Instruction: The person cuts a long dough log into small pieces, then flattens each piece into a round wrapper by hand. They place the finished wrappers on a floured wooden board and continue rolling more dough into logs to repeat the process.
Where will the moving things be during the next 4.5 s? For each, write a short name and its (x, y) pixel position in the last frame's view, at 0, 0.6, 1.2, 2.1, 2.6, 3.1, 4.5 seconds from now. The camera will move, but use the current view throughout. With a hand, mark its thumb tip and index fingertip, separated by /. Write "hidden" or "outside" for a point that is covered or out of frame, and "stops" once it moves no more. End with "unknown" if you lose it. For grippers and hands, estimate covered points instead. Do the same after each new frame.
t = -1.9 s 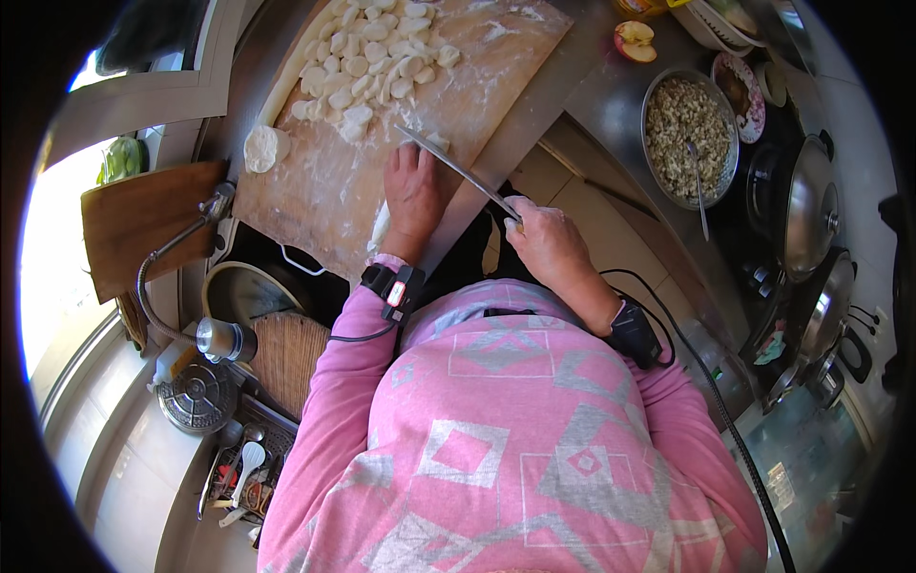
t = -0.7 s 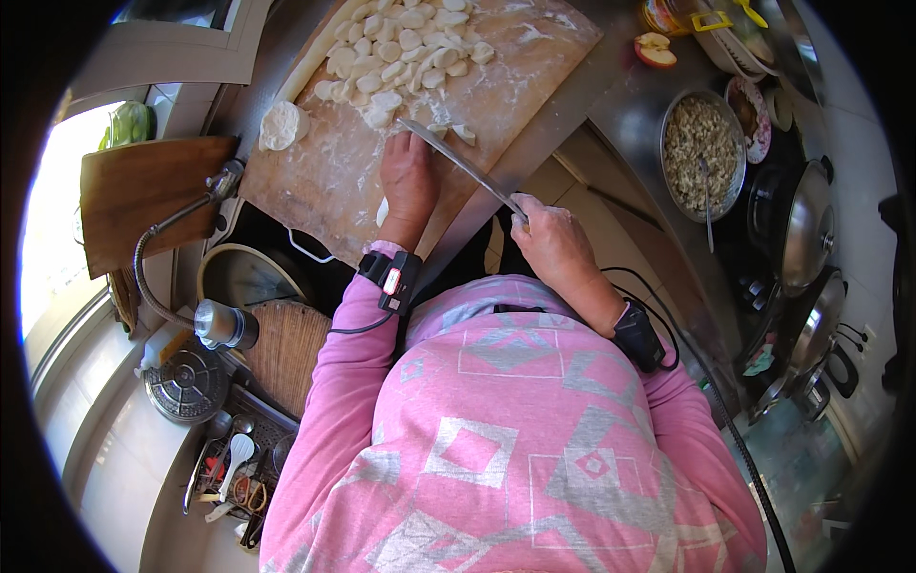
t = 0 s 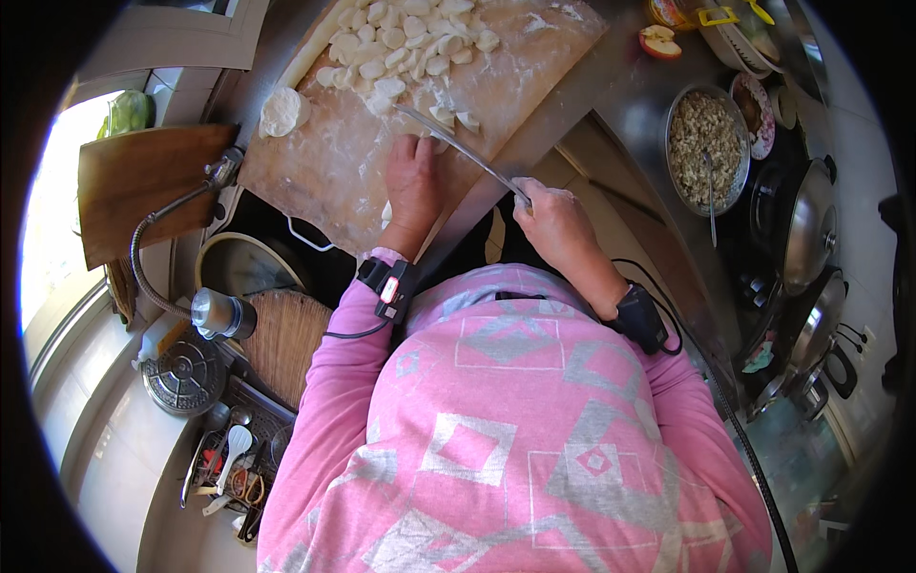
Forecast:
cleaver with wooden handle: (464, 149) (464, 157) (451, 162) (445, 171) (455, 171) (436, 175) (444, 185)
dough log, cut down to a stub: (406, 176) (413, 181) (396, 175) (406, 193) (406, 192) (392, 190) (397, 202)
left hand: (436, 161)/(434, 142) (448, 166)/(449, 141) (413, 155)/(413, 140) (437, 184)/(436, 161) (439, 183)/(435, 164) (405, 173)/(404, 162) (416, 195)/(414, 180)
right hand: (520, 202)/(521, 190) (521, 210)/(523, 204) (510, 213)/(508, 198) (508, 221)/(506, 204) (507, 215)/(512, 210) (499, 221)/(499, 208) (497, 223)/(503, 219)

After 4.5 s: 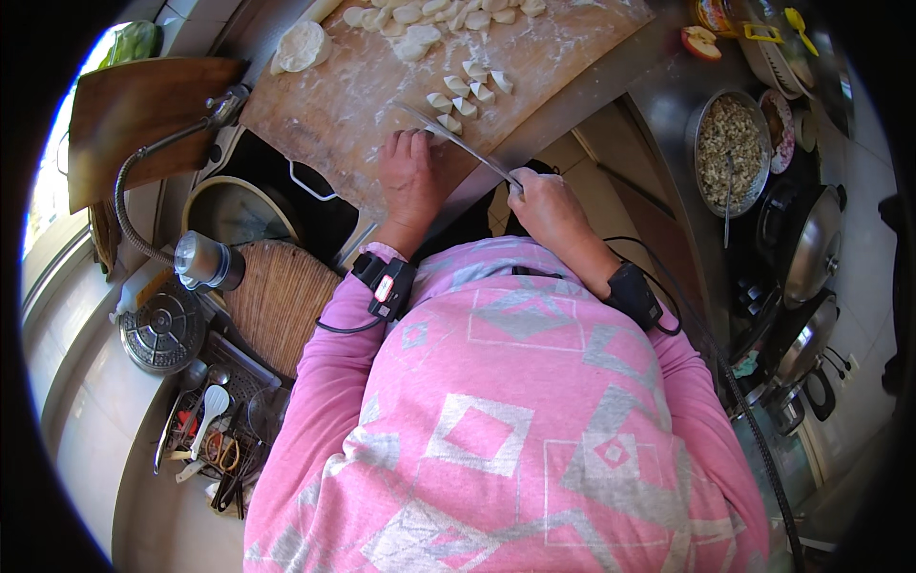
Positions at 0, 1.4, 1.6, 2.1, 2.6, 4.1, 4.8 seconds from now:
cleaver with wooden handle: (464, 145) (446, 147) (442, 143) (444, 163) (446, 160) (428, 173) (434, 175)
dough log, cut down to a stub: (411, 156) (396, 142) (399, 156) (408, 165) (407, 165) (389, 173) (396, 177)
left hand: (432, 151)/(432, 134) (418, 142)/(414, 127) (408, 153)/(404, 137) (425, 168)/(429, 148) (426, 168)/(431, 148) (408, 172)/(404, 153) (417, 185)/(415, 167)
right hand: (514, 191)/(521, 188) (496, 190)/(504, 190) (497, 191)/(504, 188) (498, 213)/(504, 211) (501, 212)/(508, 211) (482, 218)/(490, 214) (481, 217)/(490, 217)

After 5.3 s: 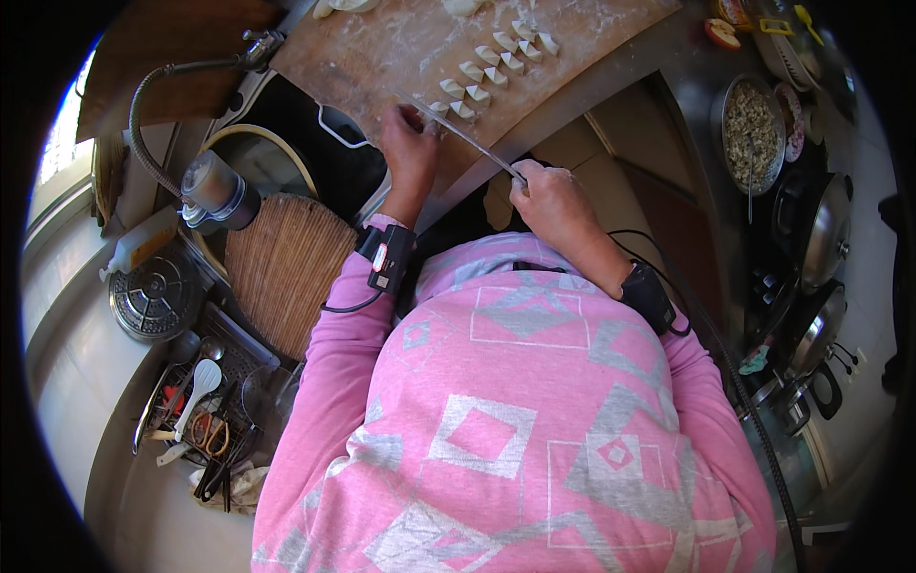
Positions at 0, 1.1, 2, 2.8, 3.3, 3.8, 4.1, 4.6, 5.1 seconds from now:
cleaver with wooden handle: (467, 139) (471, 139) (472, 154) (521, 93) (669, 77) (670, 44) (646, 5) (652, 0) (660, 10)
dough log, cut down to a stub: (418, 126) (429, 129) (435, 143) (406, 128) (388, 119) (365, 106) (354, 99) (374, 88) (423, 122)
left hand: (430, 122)/(415, 113) (435, 137)/(428, 130) (447, 150)/(449, 134) (446, 149)/(430, 135) (390, 127)/(381, 107) (377, 101)/(374, 91) (358, 99)/(358, 95) (379, 95)/(372, 80) (428, 119)/(433, 107)
right hand: (517, 184)/(524, 182) (514, 175)/(520, 174) (530, 198)/(536, 200) (554, 168)/(558, 157) (664, 139)/(678, 127) (670, 97)/(683, 83) (652, 51)/(663, 40) (650, 51)/(654, 33) (444, 128)/(433, 116)

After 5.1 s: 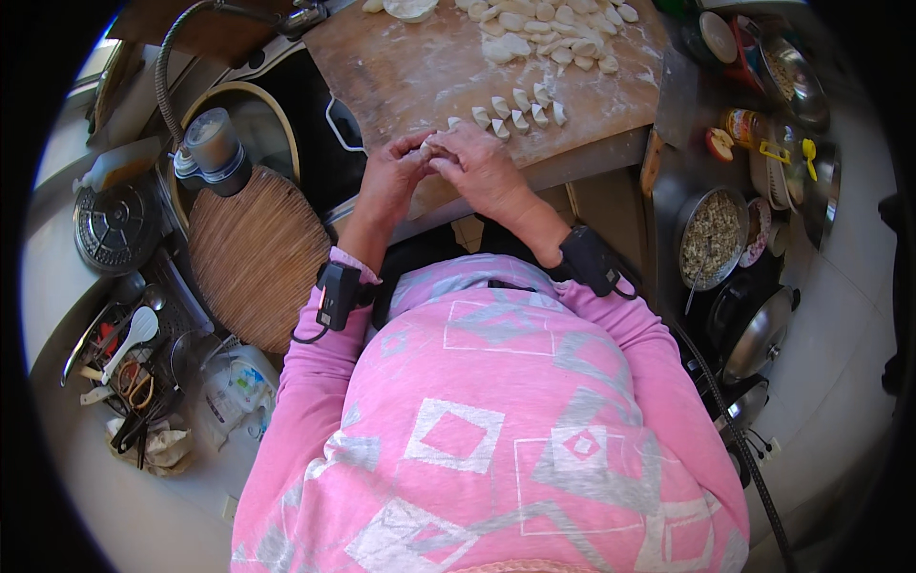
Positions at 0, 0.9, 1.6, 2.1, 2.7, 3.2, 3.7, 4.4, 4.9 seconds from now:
dough log, cut down to a stub: (424, 150) (420, 197) (404, 191) (387, 89) (377, 65) (348, 41) stops
left hand: (427, 146)/(435, 135) (425, 192)/(431, 191) (411, 184)/(415, 181) (394, 87)/(392, 81) (381, 69)/(378, 60) (355, 56)/(344, 37) (395, 115)/(391, 91) (402, 108)/(398, 88) (395, 104)/(394, 84)
right hand: (439, 161)/(434, 146) (466, 162)/(468, 156) (465, 163)/(468, 158) (502, 159)/(501, 151) (542, 60)/(535, 52) (538, 75)/(536, 70) outside (425, 4)/outside (464, 65)/(463, 61)

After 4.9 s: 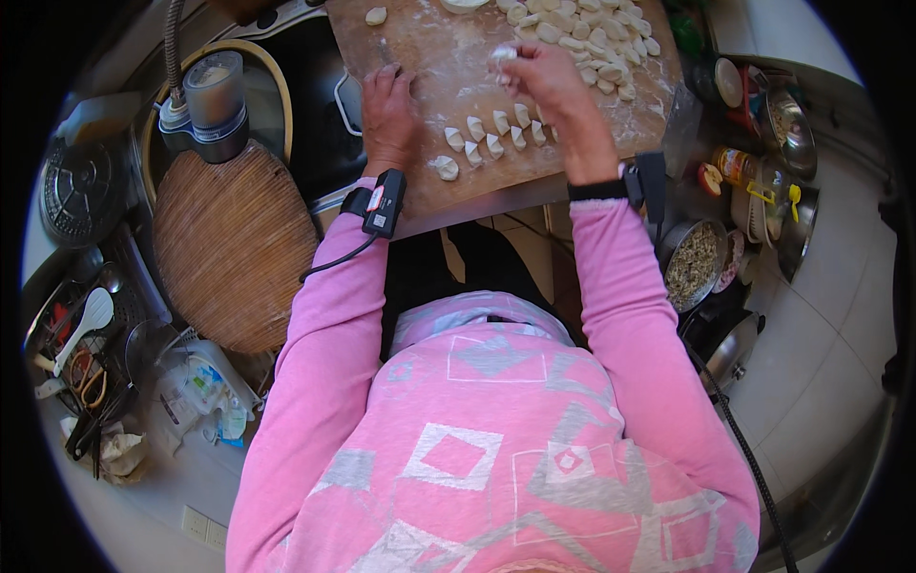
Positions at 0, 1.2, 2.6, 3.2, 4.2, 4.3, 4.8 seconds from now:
left hand: (407, 93)/(411, 72) (415, 128)/(408, 105) stops
right hand: (492, 65)/(490, 61) (600, 114)/(591, 99) (461, 156)/(455, 116) (470, 171)/(460, 130) (505, 154)/(502, 116) (519, 145)/(522, 107) (482, 167)/(477, 130)

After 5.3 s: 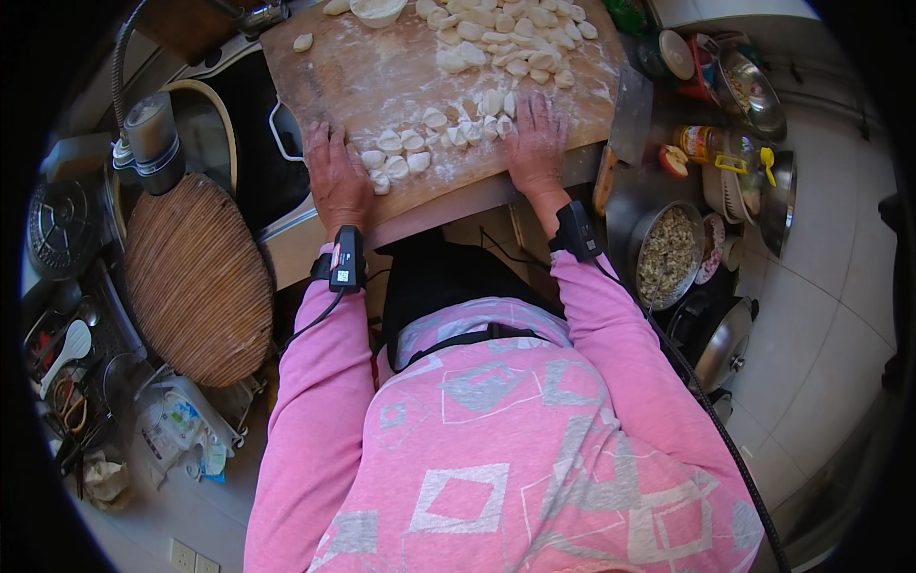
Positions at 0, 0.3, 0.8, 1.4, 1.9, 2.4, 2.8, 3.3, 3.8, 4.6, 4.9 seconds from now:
right hand: (500, 131)/(516, 94) (492, 135)/(504, 98) (439, 173)/(437, 129) (474, 131)/(469, 116) (443, 172)/(430, 151) (450, 177)/(435, 162) (407, 181)/(409, 133) (495, 133)/(493, 113) (516, 134)/(513, 128) (521, 131)/(517, 106) (520, 124)/(523, 102)

